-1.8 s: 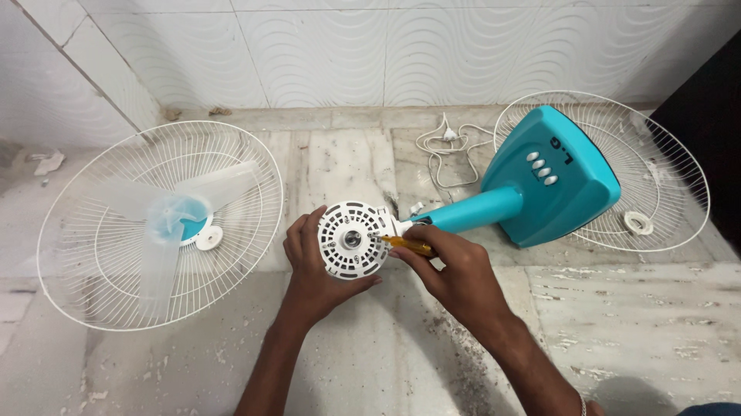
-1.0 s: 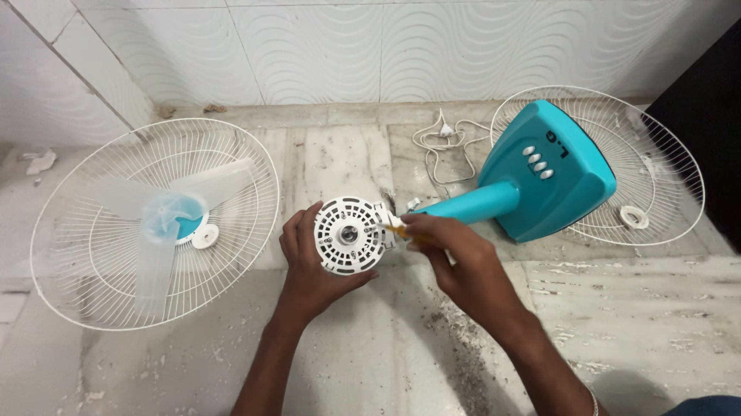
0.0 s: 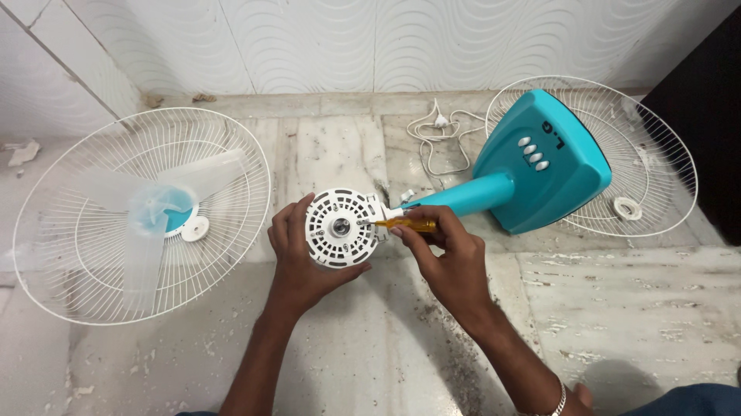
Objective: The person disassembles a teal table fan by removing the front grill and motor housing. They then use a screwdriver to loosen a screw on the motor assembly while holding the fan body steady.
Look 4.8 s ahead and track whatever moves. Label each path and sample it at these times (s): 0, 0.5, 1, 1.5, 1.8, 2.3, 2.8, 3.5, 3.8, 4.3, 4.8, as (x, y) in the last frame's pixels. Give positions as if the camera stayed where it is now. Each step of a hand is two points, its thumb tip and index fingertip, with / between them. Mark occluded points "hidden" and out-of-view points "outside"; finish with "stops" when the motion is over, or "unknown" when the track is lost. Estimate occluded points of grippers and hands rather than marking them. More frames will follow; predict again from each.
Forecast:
yellow-handled screwdriver: (403, 224) (398, 227) (387, 230) (399, 226) (403, 223) (387, 227) (414, 220) (402, 225) (401, 225) (377, 228) (403, 223)
right hand: (400, 231)/(410, 212) (388, 233)/(404, 217) (392, 239)/(396, 220) (403, 234)/(405, 213) (399, 228)/(414, 210) (390, 236)/(390, 215) (416, 231)/(421, 209) (398, 233)/(407, 214) (393, 234)/(403, 214) (410, 241)/(388, 227) (400, 228)/(410, 211)

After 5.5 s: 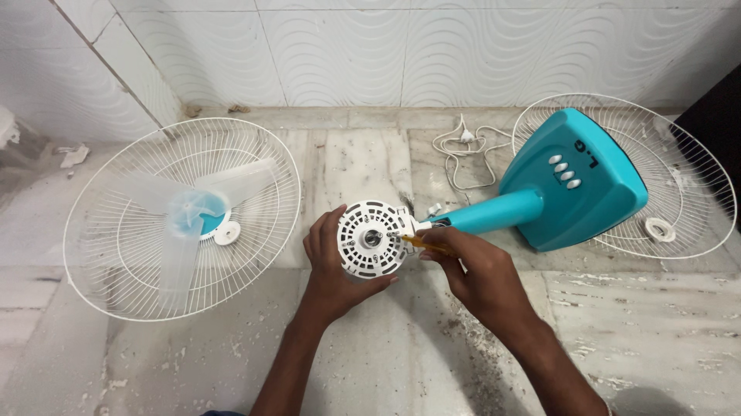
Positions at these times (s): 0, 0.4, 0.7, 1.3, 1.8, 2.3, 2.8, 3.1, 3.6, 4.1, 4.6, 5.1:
yellow-handled screwdriver: (419, 242) (411, 242) (434, 237) (429, 239) (428, 240) (429, 240) (429, 241) (419, 240) (416, 236) (426, 239) (429, 242) (400, 235)
right hand: (431, 254)/(425, 234) (454, 269)/(416, 245) (432, 248)/(438, 228) (427, 245)/(437, 230) (426, 245)/(437, 233) (423, 247)/(434, 233) (423, 247)/(434, 234) (414, 251)/(423, 233) (444, 255)/(426, 238) (423, 251)/(429, 231) (428, 252)/(432, 231) (442, 253)/(411, 238)

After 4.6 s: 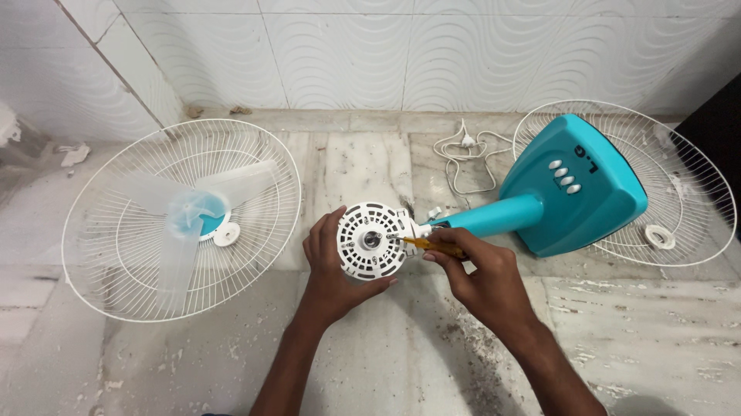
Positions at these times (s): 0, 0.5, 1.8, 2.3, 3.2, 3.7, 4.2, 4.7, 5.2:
yellow-handled screwdriver: (431, 245) (402, 238) (410, 237) (441, 228) (531, 291) (525, 303) stops
right hand: (430, 255)/(433, 235) (444, 256)/(412, 241) (421, 245)/(414, 227) (454, 239)/(451, 223) (533, 298)/(551, 301) (522, 311)/(540, 312) (509, 255)/(518, 249) (395, 235)/(395, 222) (386, 239)/(389, 231)

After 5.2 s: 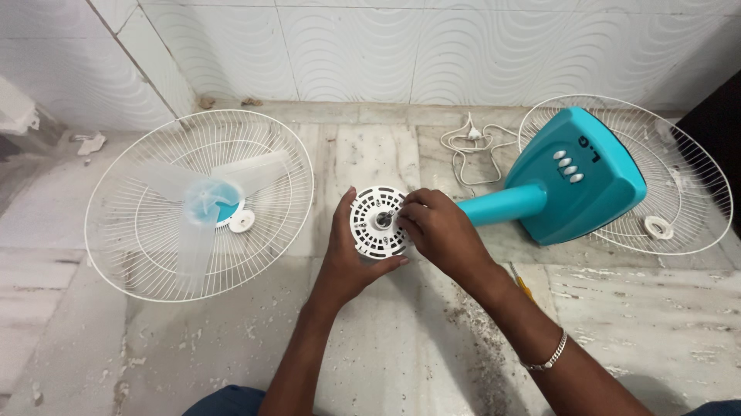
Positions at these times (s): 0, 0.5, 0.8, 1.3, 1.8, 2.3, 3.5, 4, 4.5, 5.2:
teal table fan body with white motor housing: (523, 200) (524, 200) (523, 200) (524, 200) (529, 197) (535, 194) (538, 193) (537, 194) (534, 192) (530, 195)
small metal screw: (401, 216) (404, 211) (406, 207) (410, 201) (542, 219) (619, 270) (642, 280) (644, 280) hidden hidden
right hand: (399, 223)/(402, 215) (398, 224)/(401, 217) (397, 223)/(403, 217) (414, 211)/(414, 199) (549, 229)/(546, 217) (627, 276)/(624, 267) (645, 281)/(650, 276) (648, 281)/(652, 277) (668, 264)/(674, 262) (581, 245)/(583, 239)

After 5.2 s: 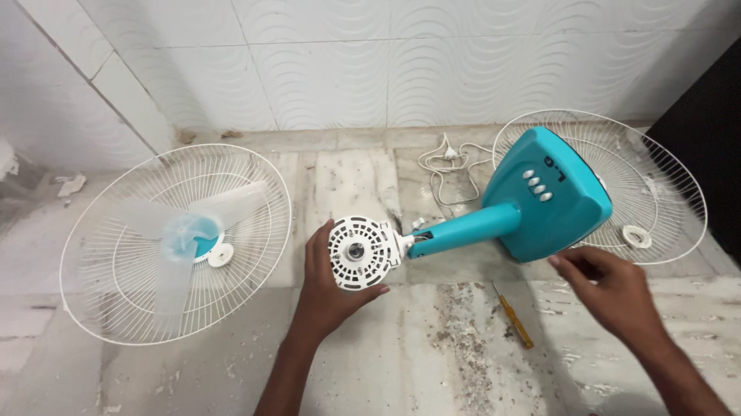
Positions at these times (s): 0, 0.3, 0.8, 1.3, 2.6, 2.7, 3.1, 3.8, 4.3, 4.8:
yellow-handled screwdriver: (513, 317) (513, 317) (513, 317) (510, 319) (416, 229) (409, 244) (425, 260) (403, 278) (394, 280) (379, 272)
teal table fan body with white motor housing: (498, 220) (495, 221) (494, 221) (495, 222) (489, 223) (490, 223) (488, 224) (485, 229) stops
right hand: (555, 264)/(557, 258) (489, 264)/(490, 257) (491, 273)/(487, 282) (498, 297)/(503, 271) (430, 260)/(435, 239) (427, 265)/(429, 247) (439, 267)/(444, 240) (404, 282)/(413, 265) (394, 284)/(406, 267) (366, 281)/(384, 270)

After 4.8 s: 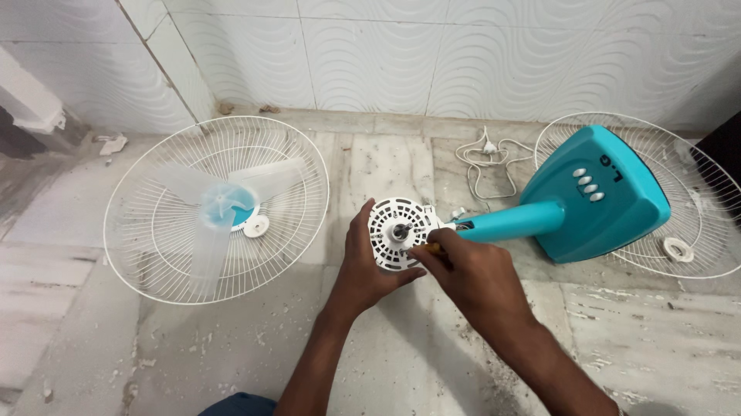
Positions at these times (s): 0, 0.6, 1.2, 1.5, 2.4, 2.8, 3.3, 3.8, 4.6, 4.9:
yellow-handled screwdriver: (431, 248) (431, 252) (436, 254) (434, 253) (416, 251) (460, 254) (442, 254) (435, 246) (449, 249) (454, 253)
right hand: (415, 257)/(432, 248) (416, 256)/(433, 248) (422, 255)/(436, 251) (416, 258)/(430, 247) (434, 263)/(422, 246) (456, 259)/(458, 246) (440, 261)/(443, 243) (423, 256)/(432, 246) (447, 257)/(445, 240) (451, 261)/(453, 244)

